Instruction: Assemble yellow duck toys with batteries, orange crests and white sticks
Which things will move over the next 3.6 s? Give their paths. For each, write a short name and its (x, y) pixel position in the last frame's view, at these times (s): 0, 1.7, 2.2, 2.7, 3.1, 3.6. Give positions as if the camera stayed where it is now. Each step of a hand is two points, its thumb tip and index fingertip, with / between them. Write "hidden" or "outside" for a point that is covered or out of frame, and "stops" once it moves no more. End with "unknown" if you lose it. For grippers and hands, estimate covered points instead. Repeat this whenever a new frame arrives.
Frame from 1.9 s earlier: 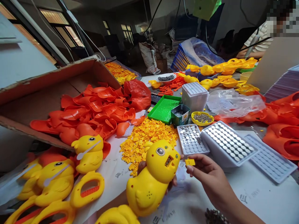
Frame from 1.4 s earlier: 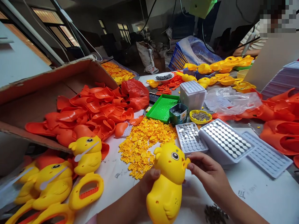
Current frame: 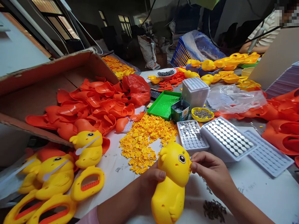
yellow duck toy with ring handle: (171, 189) hidden hidden (154, 185) (170, 192) (167, 192)
small yellow battery cover: (190, 166) hidden hidden hidden hidden (185, 171)
orange plastic beak piece: hidden hidden (180, 137) (207, 151) (200, 152) (199, 152)
right hand: (190, 164)/(193, 165) (187, 171)/(190, 180) (191, 161)/(185, 148) (213, 153)/(197, 146) (201, 155)/(193, 143) (201, 154)/(191, 147)

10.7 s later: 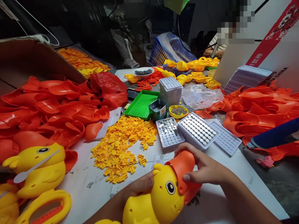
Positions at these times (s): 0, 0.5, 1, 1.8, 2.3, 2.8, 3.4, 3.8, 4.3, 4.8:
yellow duck toy with ring handle: (149, 205) (156, 212) (163, 207) (129, 172) (136, 180) (132, 184) (142, 189) (149, 195) stops
small yellow battery cover: hidden hidden hidden (142, 148) (143, 152) (135, 155) hidden hidden hidden hidden
orange plastic beak piece: (192, 192) hidden hidden (150, 129) (154, 132) (151, 133) (153, 138) (163, 143) stops
orange plastic beak piece: (182, 167) (183, 169) (181, 164) (134, 125) (135, 130) (132, 131) (138, 139) (148, 142) (150, 143) (151, 143)
white plastic stick with round end: hidden hidden hidden hidden hidden (167, 166) (176, 160) (186, 155) (182, 158) (182, 158)
left hand: (157, 184)/(178, 177) (158, 200)/(171, 166) outside/(161, 168) (124, 148)/(134, 145) (125, 142)/(142, 140) (123, 143)/(134, 140) (128, 152)/(153, 154) (151, 173)/(153, 154) (153, 176)/(150, 151) (154, 175)/(148, 150)
right hand: (184, 179)/(176, 156) (182, 181)/(174, 154) (175, 167)/(176, 154) (166, 182)/(165, 181) (171, 176)/(169, 179) (176, 163)/(172, 167) (185, 155)/(189, 144) (194, 152)/(198, 150) (192, 159)/(194, 160) (192, 160)/(193, 158)

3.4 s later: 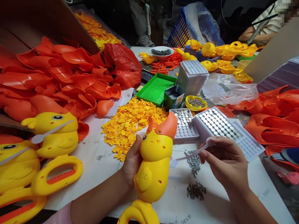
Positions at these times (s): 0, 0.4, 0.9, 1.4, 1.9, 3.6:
yellow duck toy with ring handle: (152, 175) (158, 184) (159, 184) (159, 183) (161, 185) (169, 192)
orange plastic beak piece: (168, 126) (178, 133) (178, 135) (179, 135) (179, 137) (197, 139)
orange plastic beak piece: (151, 124) (161, 129) (163, 131) (164, 130) (166, 132) (181, 140)
white plastic stick with round end: (192, 154) (207, 152) (200, 155) (200, 154) (201, 165) (181, 192)
left hand: (141, 136)/(166, 142) (164, 163)/(164, 142) (166, 166)/(161, 139) (167, 165)/(158, 137) (170, 166)/(158, 138) (176, 203)/(168, 147)
right hand: (203, 151)/(212, 141) (216, 151)/(227, 151) (211, 158)/(219, 161) (211, 158)/(218, 159) (190, 164)/(196, 154) (184, 174)/(184, 140)

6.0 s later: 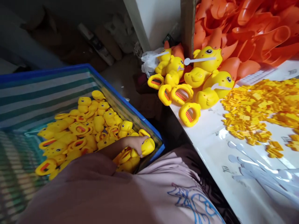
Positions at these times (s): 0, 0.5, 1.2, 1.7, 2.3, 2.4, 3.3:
yellow duck toy with ring handle: (140, 152) (188, 145) (205, 111) outside (285, 169) (296, 186) outside
left hand: (143, 152)/(151, 140) (214, 106)/(231, 125) (216, 77)/(205, 71) outside outside outside outside

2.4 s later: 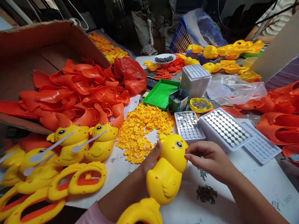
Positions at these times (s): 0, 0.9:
right hand: (186, 155)/(185, 160) (186, 134)/(195, 125)

